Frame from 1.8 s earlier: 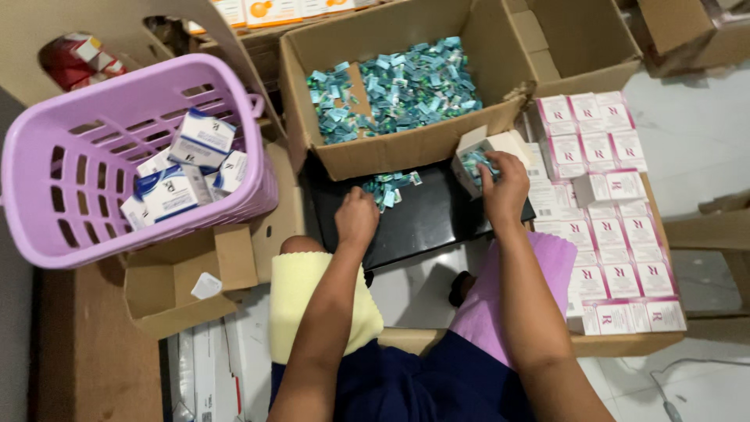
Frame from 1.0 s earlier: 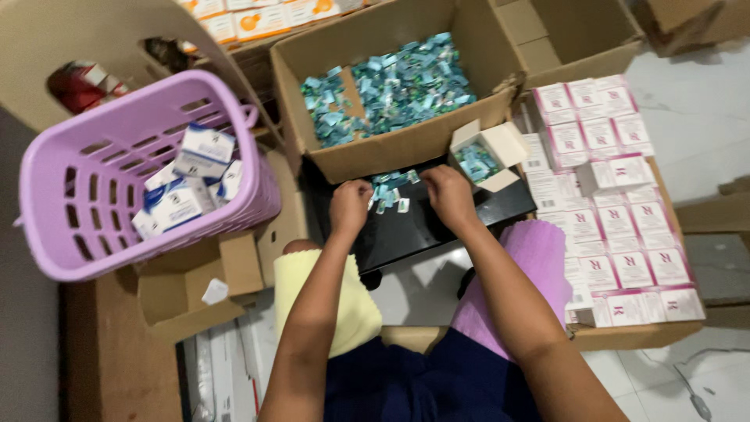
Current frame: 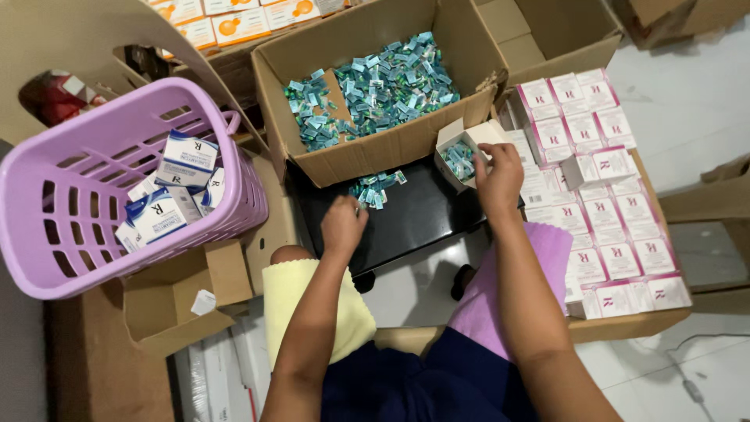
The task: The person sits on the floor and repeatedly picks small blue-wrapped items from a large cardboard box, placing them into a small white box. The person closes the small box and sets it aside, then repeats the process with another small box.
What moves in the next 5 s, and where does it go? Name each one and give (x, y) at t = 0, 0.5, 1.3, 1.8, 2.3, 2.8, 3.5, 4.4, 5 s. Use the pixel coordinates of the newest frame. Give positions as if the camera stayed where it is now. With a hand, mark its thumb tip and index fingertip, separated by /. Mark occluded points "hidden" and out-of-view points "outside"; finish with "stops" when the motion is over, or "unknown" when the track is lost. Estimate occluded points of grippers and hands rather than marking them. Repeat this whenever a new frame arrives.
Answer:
left hand: (365, 208)/(359, 206) (444, 162)/(435, 152) (377, 211)/(371, 200) (375, 204)/(373, 204) (394, 191)/(390, 185) (402, 174)/(401, 158) (370, 207)/(368, 199) (377, 208)/(375, 203) (437, 163)/(436, 154)
right hand: (475, 158)/(481, 147) (477, 155)/(480, 150) (390, 200)/(387, 195) (474, 154)/(475, 147) (481, 152)/(480, 146) (449, 171)/(446, 166) (390, 226)/(389, 214) (393, 212)/(390, 204) (491, 157)/(492, 150)

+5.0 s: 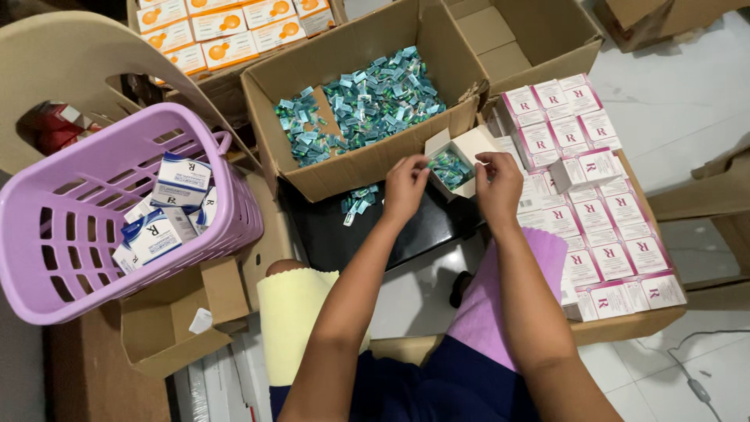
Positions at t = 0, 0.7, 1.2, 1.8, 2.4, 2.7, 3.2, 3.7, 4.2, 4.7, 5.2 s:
left hand: (427, 171)/(425, 162) (351, 227)/(341, 217) (346, 226)/(346, 222) (396, 186)/(392, 173) (363, 215)/(355, 206) (360, 209)/(350, 200) (361, 211)/(358, 209) (365, 220)/(360, 213) (437, 173)/(426, 158) (347, 218)/(340, 202) (343, 223)/(348, 216)
right hand: (478, 163)/(479, 156) (383, 217)/(383, 206) (451, 170)/(447, 164) (455, 172)/(451, 163) (385, 216)/(380, 211) (440, 176)/(441, 160) (445, 172)/(447, 158) (456, 170)/(459, 158) (471, 166)/(473, 156) (367, 214)/(361, 197) (382, 210)/(374, 201)

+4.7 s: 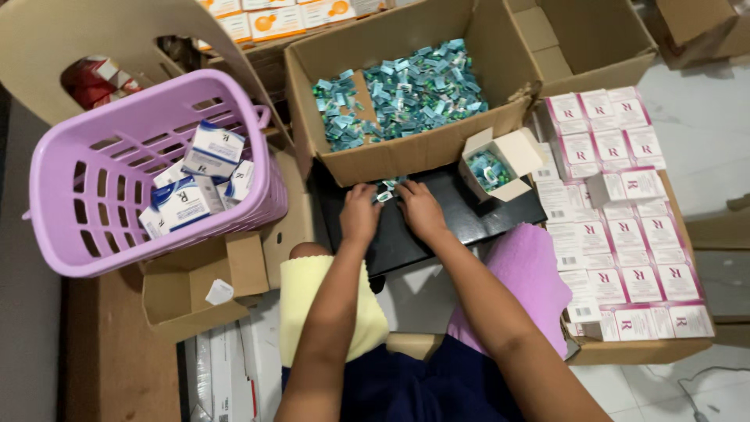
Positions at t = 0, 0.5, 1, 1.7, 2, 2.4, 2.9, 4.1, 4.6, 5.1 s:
left hand: (379, 206)/(374, 190) (374, 210)/(380, 204) (472, 165)/(469, 154) (386, 213)/(379, 207) (401, 211)/(398, 205) (474, 167)/(472, 154) (364, 208)/(367, 210) (448, 178)/(445, 164) (384, 202)/(382, 195) (400, 204)/(397, 196)
right hand: (401, 204)/(397, 187) (417, 202)/(410, 191) (494, 162)/(496, 146) (402, 219)/(402, 217) (484, 164)/(486, 157) (505, 162)/(508, 153) (399, 209)/(390, 193) (510, 164)/(511, 152) (398, 219)/(392, 198) (470, 192)/(471, 190)

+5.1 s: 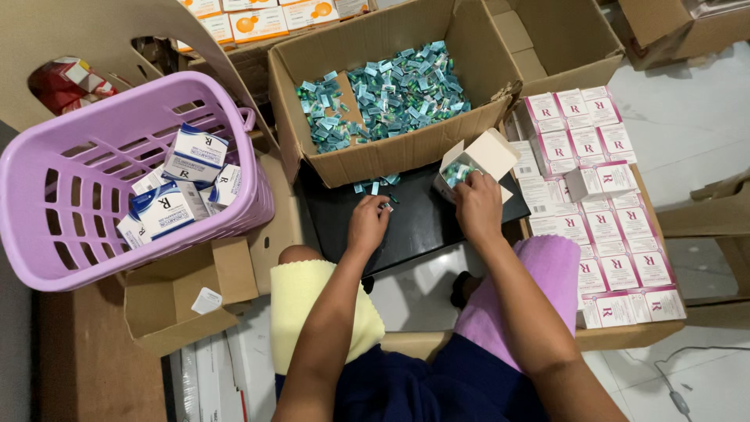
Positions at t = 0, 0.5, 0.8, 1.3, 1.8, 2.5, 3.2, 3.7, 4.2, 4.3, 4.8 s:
bunch of small blue packets: (376, 185) (376, 185) (376, 185) (376, 185) (378, 186) (388, 209) (396, 209) stops
left hand: (389, 208)/(386, 201) (398, 212)/(396, 205) (394, 209)/(391, 203) (391, 210)/(389, 204) (360, 187)/(358, 176) (389, 211)/(384, 187) (384, 219)/(382, 214) (389, 189)/(384, 190) (395, 220)/(394, 203) (385, 224)/(381, 203) (369, 225)/(366, 211)
right hand: (458, 194)/(458, 192) (447, 197)/(453, 190) (507, 181)/(526, 176) (518, 174)/(529, 167) (398, 207)/(397, 185) (395, 207)/(388, 194) (472, 177)/(480, 161) (503, 164)/(505, 153) (432, 213)/(427, 201) (432, 210)/(430, 204) (478, 178)/(482, 172)

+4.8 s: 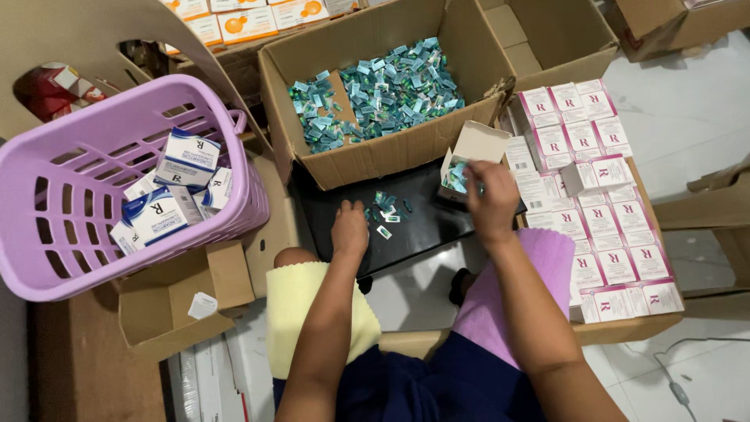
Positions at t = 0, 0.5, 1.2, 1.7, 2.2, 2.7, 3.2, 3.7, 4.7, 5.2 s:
left hand: (363, 224)/(360, 209) (378, 206)/(371, 202) (382, 222)/(379, 214) (379, 226)/(380, 224) (440, 178)/(441, 160) (386, 226)/(385, 223) (434, 203)/(432, 194) (361, 215)/(355, 203) (456, 185)/(454, 169) (367, 206)/(364, 199)
right hand: (468, 172)/(472, 167) (499, 160)/(501, 154) (406, 218)/(406, 212) (458, 181)/(457, 174) (484, 166)/(485, 157) (402, 214)/(403, 213) (483, 163)/(487, 152) (403, 207)/(396, 195) (484, 167)/(487, 154) (390, 222)/(384, 210)

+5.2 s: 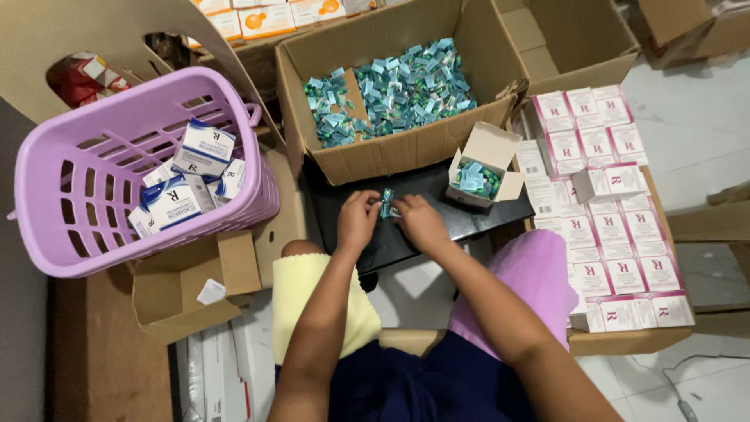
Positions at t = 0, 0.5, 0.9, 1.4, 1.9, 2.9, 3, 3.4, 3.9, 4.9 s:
small white and blue carton: (480, 172) (480, 172) (484, 178) (463, 185) (457, 186) (454, 191) (455, 191) (455, 189) (424, 201) outside
left hand: (380, 203)/(378, 196) (404, 200)/(400, 192) (457, 179)/(447, 184) (435, 192)/(430, 200) (429, 193)/(425, 189) (423, 182)/(425, 166) (426, 183)/(429, 166) (447, 200)/(444, 172) (428, 222)/(414, 178) outside
right hand: (402, 221)/(397, 208) (465, 185)/(469, 178) (506, 186)/(520, 185) (487, 184)/(497, 190) (487, 176)/(495, 182) (476, 199)/(475, 188) (474, 201)/(472, 191) (469, 210)/(468, 200) (438, 215)/(438, 178) (273, 251)/(252, 227)

